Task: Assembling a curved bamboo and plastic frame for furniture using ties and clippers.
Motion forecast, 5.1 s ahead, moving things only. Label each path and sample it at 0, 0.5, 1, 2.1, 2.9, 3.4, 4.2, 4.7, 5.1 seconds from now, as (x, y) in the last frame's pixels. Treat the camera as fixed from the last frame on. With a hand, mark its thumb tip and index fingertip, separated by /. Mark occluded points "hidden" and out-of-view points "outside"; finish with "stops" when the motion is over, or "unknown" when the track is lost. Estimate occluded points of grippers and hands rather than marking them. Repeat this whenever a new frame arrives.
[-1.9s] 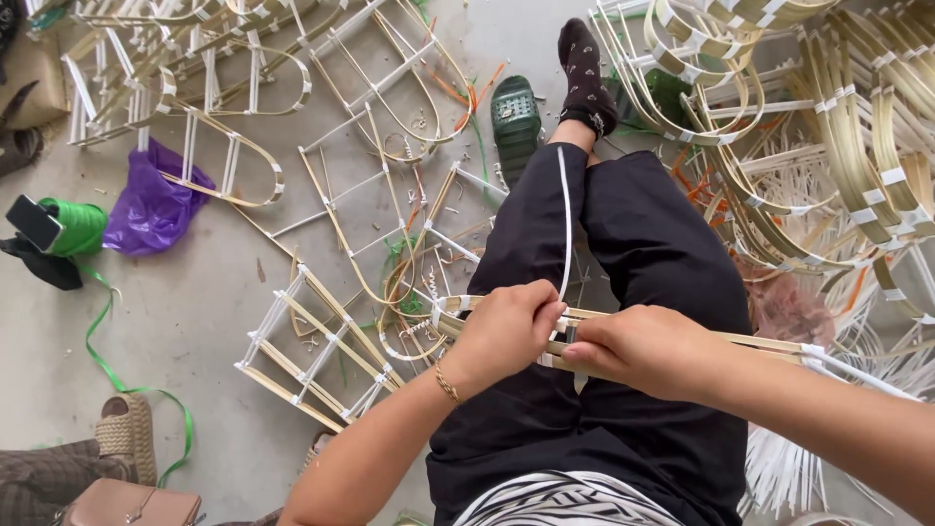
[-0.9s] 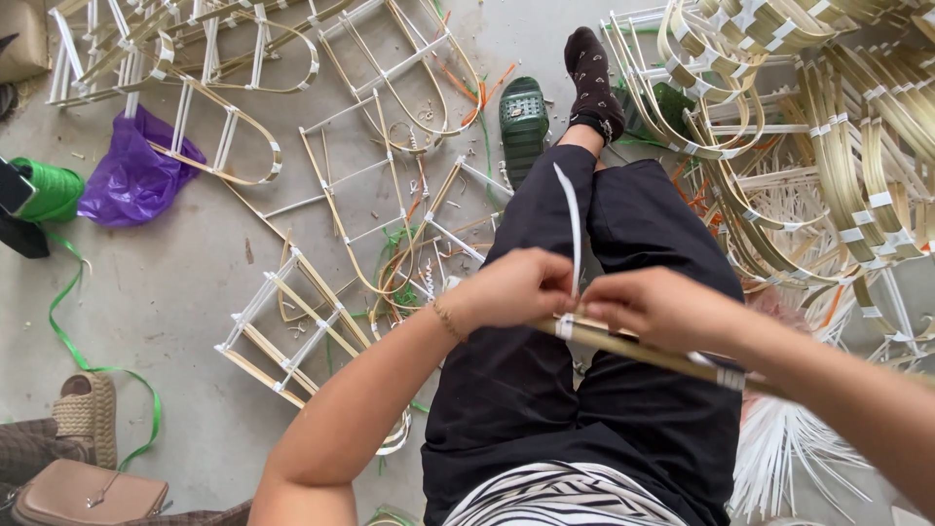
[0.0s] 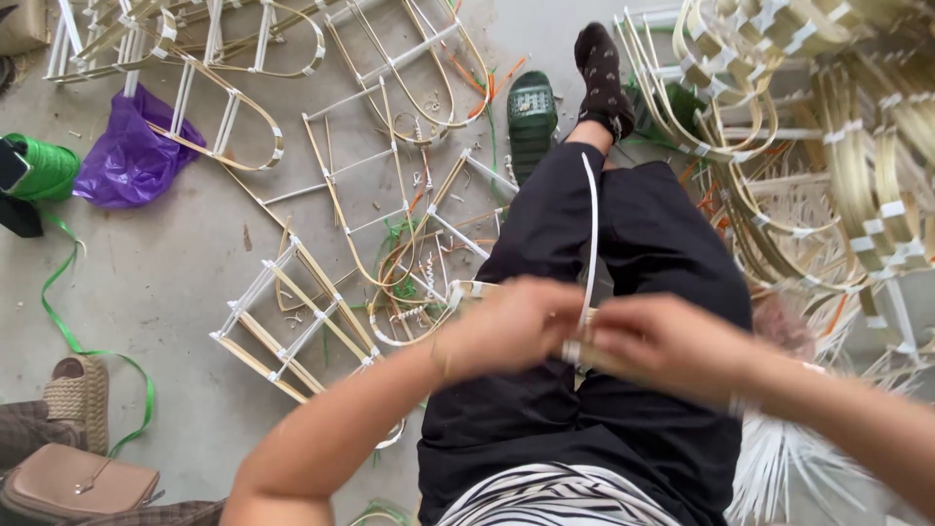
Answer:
curved bamboo frame with white crossbars: (665, 358) (677, 366) (684, 364) (683, 369) (693, 363) (688, 365) (680, 362) (648, 338) (691, 336)
white plastic tying strip: (595, 234) (483, 500) (456, 519) (587, 180) (601, 207) (584, 232) (423, 247) (418, 199) (403, 241)
left hand: (576, 335)/(587, 326) (536, 426)/(539, 424) (547, 418)/(556, 413) (578, 297)/(576, 292) (578, 292)/(596, 260) (592, 317)/(600, 267) (568, 322)/(573, 305) (559, 316)/(580, 294) (561, 301)/(574, 282)
right hand: (598, 346)/(592, 341) (585, 454)/(559, 416) (590, 446)/(564, 409) (601, 324)/(584, 311) (597, 319)/(592, 309) (593, 322)/(588, 313) (594, 316)/(590, 310) (586, 301)/(567, 294) (587, 286)/(579, 279)

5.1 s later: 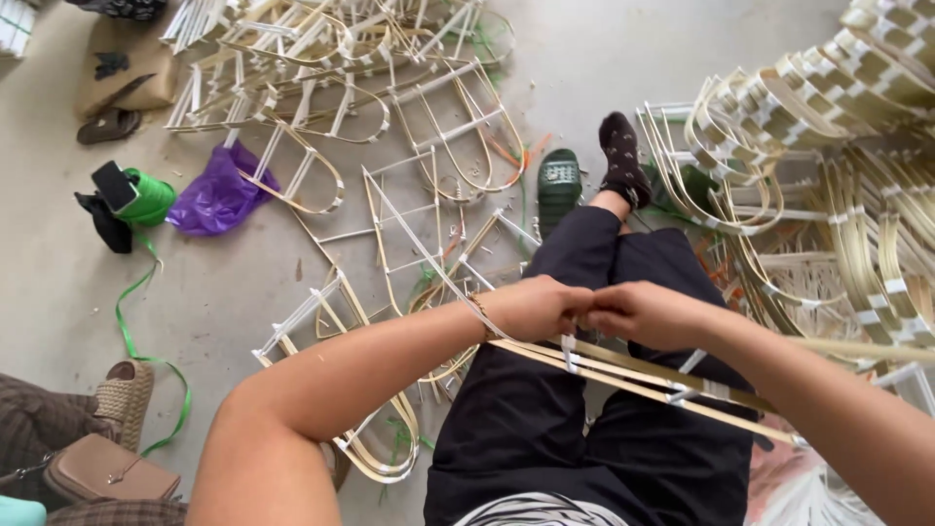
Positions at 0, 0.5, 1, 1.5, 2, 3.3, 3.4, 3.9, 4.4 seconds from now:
curved bamboo frame with white crossbars: (687, 376) (712, 354) (707, 379) (674, 400) (670, 389) (688, 393) (690, 393) (697, 391) (689, 379)
white plastic tying strip: (438, 270) (433, 250) (384, 300) (402, 389) (381, 395) (554, 271) (553, 267) (557, 262) (579, 326)
left hand: (570, 335)/(583, 319) (573, 313)/(567, 299) (562, 329)/(564, 317) (578, 362)/(585, 355) (575, 366)/(581, 368) (569, 349)/(560, 340) (566, 346)/(562, 336) (557, 350)/(568, 345) (560, 330)/(573, 322)
right hand: (594, 323)/(587, 319) (626, 378)/(625, 345) (600, 345)/(624, 354) (559, 346)/(571, 352) (554, 357)/(549, 364) (579, 340)/(569, 344) (578, 344)/(567, 344) (567, 328)/(559, 325) (585, 310)/(584, 309)

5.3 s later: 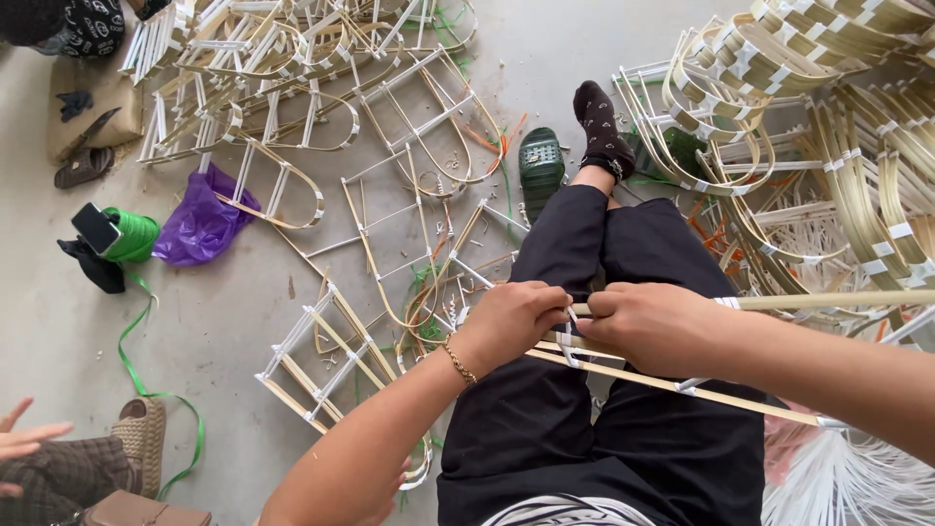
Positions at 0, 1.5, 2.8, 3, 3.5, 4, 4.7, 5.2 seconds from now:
curved bamboo frame with white crossbars: (701, 351) (685, 385) (686, 365) (693, 369) (689, 380) (692, 364) (695, 324) (699, 328)
white plastic tying strip: (570, 319) (571, 340) (515, 265) (510, 259) (545, 189) (572, 225) (519, 232) (521, 226)
left hand: (567, 314)/(566, 301) (573, 352)/(575, 339) (566, 339)/(560, 329) (564, 338)/(556, 328) (561, 340)/(566, 331) (568, 326)/(568, 324) (567, 292)/(572, 288) (566, 298)/(568, 298)
right hand: (613, 345)/(594, 332) (578, 319)/(603, 374) (556, 301)/(564, 296) (554, 291)/(566, 289) (553, 296)/(587, 296) (587, 328)/(613, 328) (605, 320)/(598, 296) (574, 314)/(557, 281)

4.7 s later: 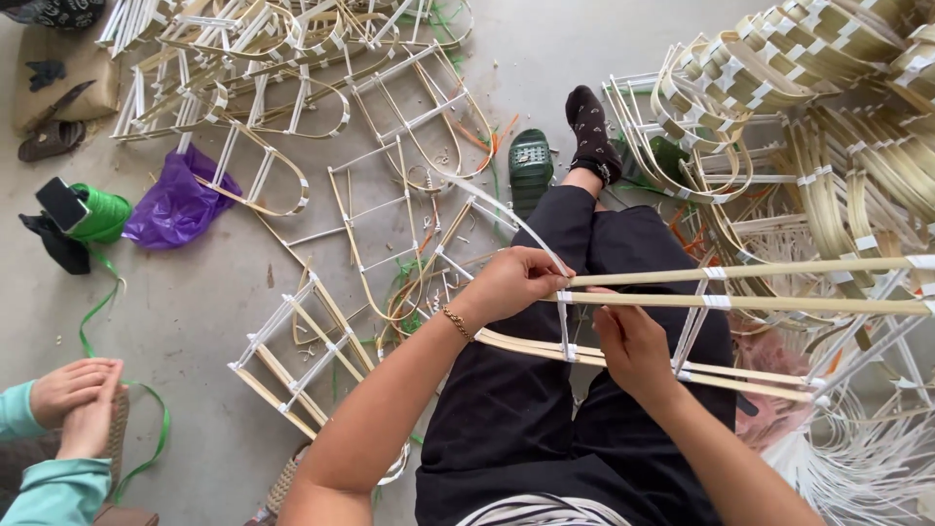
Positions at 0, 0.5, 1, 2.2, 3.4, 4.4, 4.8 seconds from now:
curved bamboo frame with white crossbars: (687, 319) (690, 323) (689, 311) (703, 301) (700, 309) (708, 300) (676, 300)
white plastic tying strip: (519, 224) (521, 218) (588, 267) (592, 224) (531, 194) (595, 209) (589, 279)
left hand: (564, 284)/(569, 281) (562, 290)/(564, 291) (558, 282)/(561, 278) (573, 294)/(579, 285) (570, 292)/(572, 286) (554, 292)/(594, 269) (548, 275)/(567, 263)
right hand: (600, 313)/(594, 290) (569, 307)/(555, 274) (569, 336)/(558, 340) (583, 287)/(581, 244) (621, 307)/(613, 284) (599, 303)/(585, 306) (617, 330)/(615, 293)

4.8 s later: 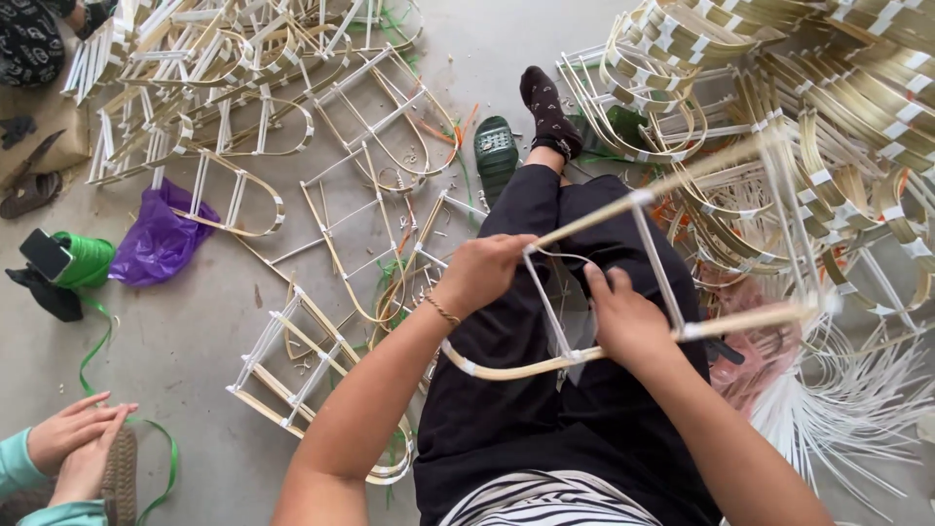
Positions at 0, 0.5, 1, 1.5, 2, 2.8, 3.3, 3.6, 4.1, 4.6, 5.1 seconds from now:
curved bamboo frame with white crossbars: (650, 266) (570, 206) (589, 262) (526, 274) (540, 274) (537, 259) (550, 261) (606, 270) (678, 355) (674, 352) (710, 366)
white plastic tying strip: (562, 256) (437, 251) (491, 248) (641, 371) (569, 316) (546, 434) (555, 418) (632, 354) (588, 330) (588, 346) (585, 377)
left hand: (519, 257)/(537, 242) (512, 313)/(523, 307) (522, 348)/(534, 349) (509, 339)/(526, 334) (519, 363)/(537, 354) (525, 369)/(549, 363) (528, 356)/(551, 360) (527, 338)/(538, 332) (562, 369)/(573, 364) (559, 365)/(569, 362) (572, 372)/(583, 370)
right hand: (597, 303)/(592, 265) (641, 351)/(635, 335) (519, 321)/(524, 323) (792, 435)/(721, 418) (576, 387)/(570, 352) (557, 390)/(564, 386) (563, 389)/(563, 385) (679, 439)/(671, 429) (615, 345)/(607, 340) (618, 362)/(599, 361) (606, 375)/(593, 357)

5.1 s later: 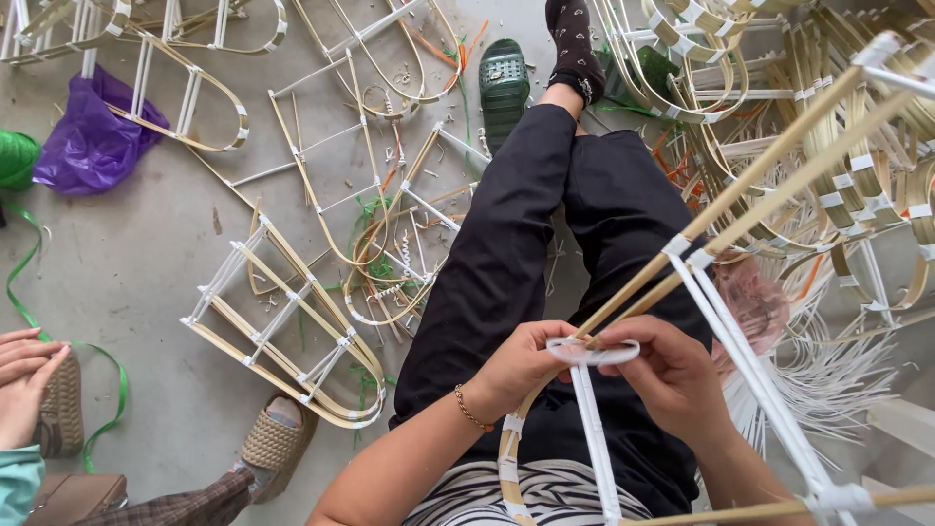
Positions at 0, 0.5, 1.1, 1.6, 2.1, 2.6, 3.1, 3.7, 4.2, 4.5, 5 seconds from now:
curved bamboo frame with white crossbars: (730, 358) (741, 362) (746, 357) (743, 358) (734, 348) (745, 350) (744, 353) (738, 348) (743, 342) (742, 341) (746, 348)
white plastic tying strip: (596, 355) (600, 370) (630, 298) (616, 310) (570, 289) (609, 293) (610, 303) (610, 304) (621, 315) (582, 364) (550, 297)
right hand: (619, 356)/(608, 335) (585, 345)/(586, 326) (643, 347)/(634, 333) (618, 352)/(619, 339) (598, 381)/(614, 363) (611, 347)/(602, 340) (600, 332)/(590, 325) (592, 328)/(584, 326) (635, 328)/(658, 298) (596, 394)/(574, 382) (586, 335)/(574, 291)

